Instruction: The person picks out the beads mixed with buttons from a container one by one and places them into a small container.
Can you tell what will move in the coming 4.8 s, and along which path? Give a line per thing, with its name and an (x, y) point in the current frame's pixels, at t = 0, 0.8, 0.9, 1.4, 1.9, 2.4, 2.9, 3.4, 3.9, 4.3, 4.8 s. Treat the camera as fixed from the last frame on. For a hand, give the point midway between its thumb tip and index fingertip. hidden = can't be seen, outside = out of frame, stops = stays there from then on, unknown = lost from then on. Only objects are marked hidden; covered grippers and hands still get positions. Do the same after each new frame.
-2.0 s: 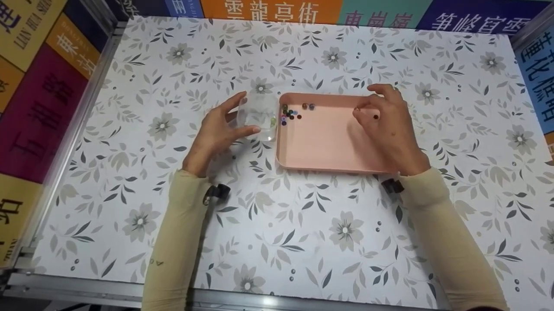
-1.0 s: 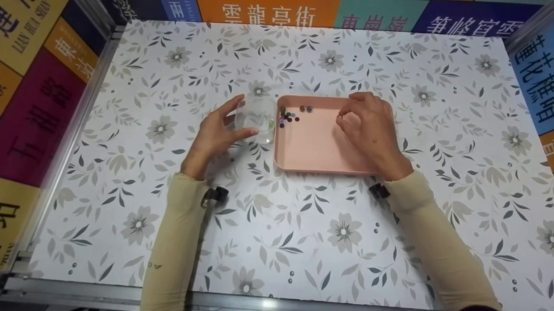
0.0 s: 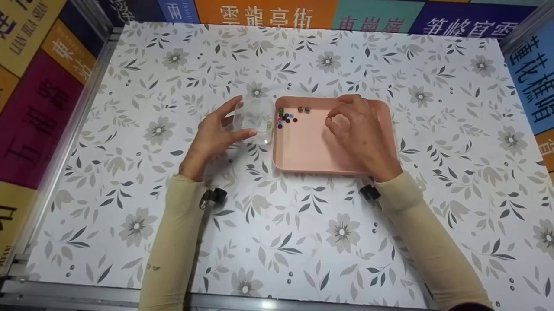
pale translucent bead: (328, 119) (320, 119) (319, 119) (315, 120) (311, 122) (306, 122) (302, 123) (296, 124) (294, 124) (288, 125) (282, 126)
right hand: (333, 117) (326, 118) (324, 118) (320, 119) (316, 120) (311, 120) (307, 120) (301, 123) (298, 123) (293, 124) (287, 123)

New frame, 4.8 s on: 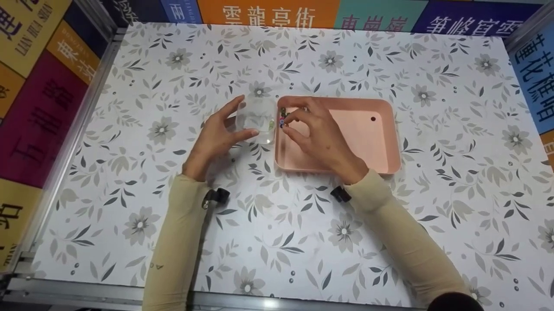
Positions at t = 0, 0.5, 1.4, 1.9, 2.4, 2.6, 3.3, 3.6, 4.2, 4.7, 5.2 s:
pale translucent bead: (284, 125) (278, 127) (267, 128) (266, 127) hidden hidden hidden hidden hidden hidden hidden
right hand: (289, 123) (284, 123) (272, 126) (270, 124) (271, 124) (271, 125) (279, 124) (284, 121) (308, 111) (321, 106) (319, 112)

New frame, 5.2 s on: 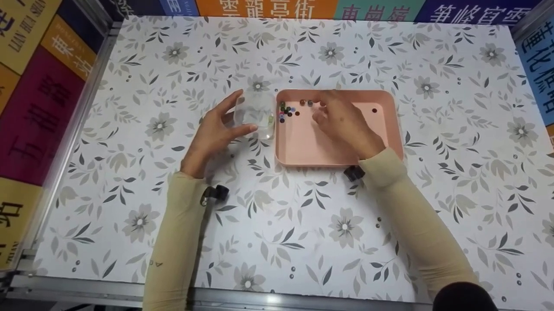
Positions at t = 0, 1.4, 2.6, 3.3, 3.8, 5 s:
blue-gray bead: (310, 103) (308, 119) (305, 120) (299, 113) (291, 114) (280, 116)
right hand: (319, 106) (311, 117) (310, 118) (302, 112) (297, 112) (285, 114)

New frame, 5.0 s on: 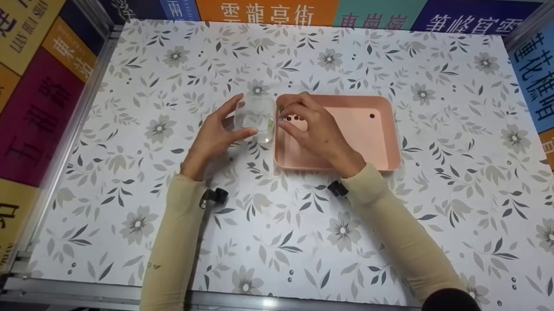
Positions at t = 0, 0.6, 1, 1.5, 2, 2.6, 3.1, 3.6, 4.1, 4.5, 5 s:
blue-gray bead: (280, 120) (274, 123) (270, 124) (266, 125) (265, 127) (250, 115) stops
right hand: (285, 118) (279, 121) (274, 123) (271, 123) (271, 124) (273, 126) (275, 124) (281, 119) (285, 113) (289, 110) (303, 103)

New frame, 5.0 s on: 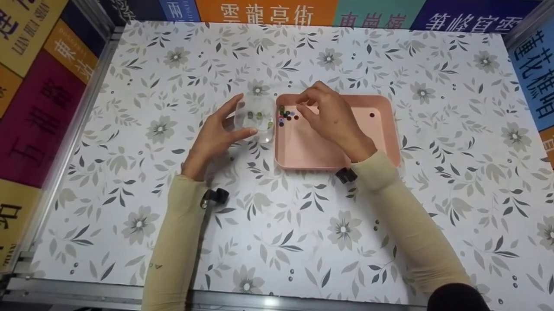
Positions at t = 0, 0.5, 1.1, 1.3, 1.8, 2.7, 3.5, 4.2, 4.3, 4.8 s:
right hand: (303, 102) (308, 96) (316, 94) (315, 93) (313, 96) (307, 103) (309, 108) (313, 111) (312, 111) (310, 107)

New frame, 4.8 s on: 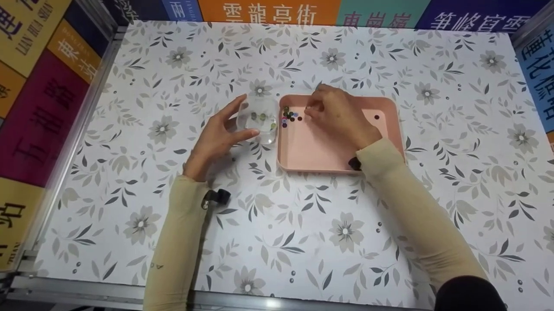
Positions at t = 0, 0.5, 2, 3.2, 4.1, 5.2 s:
amber brown bead: (307, 109) (305, 100) (279, 109) hidden hidden hidden
right hand: (312, 107) (311, 100) (285, 108) (271, 122) (274, 120) (290, 106)

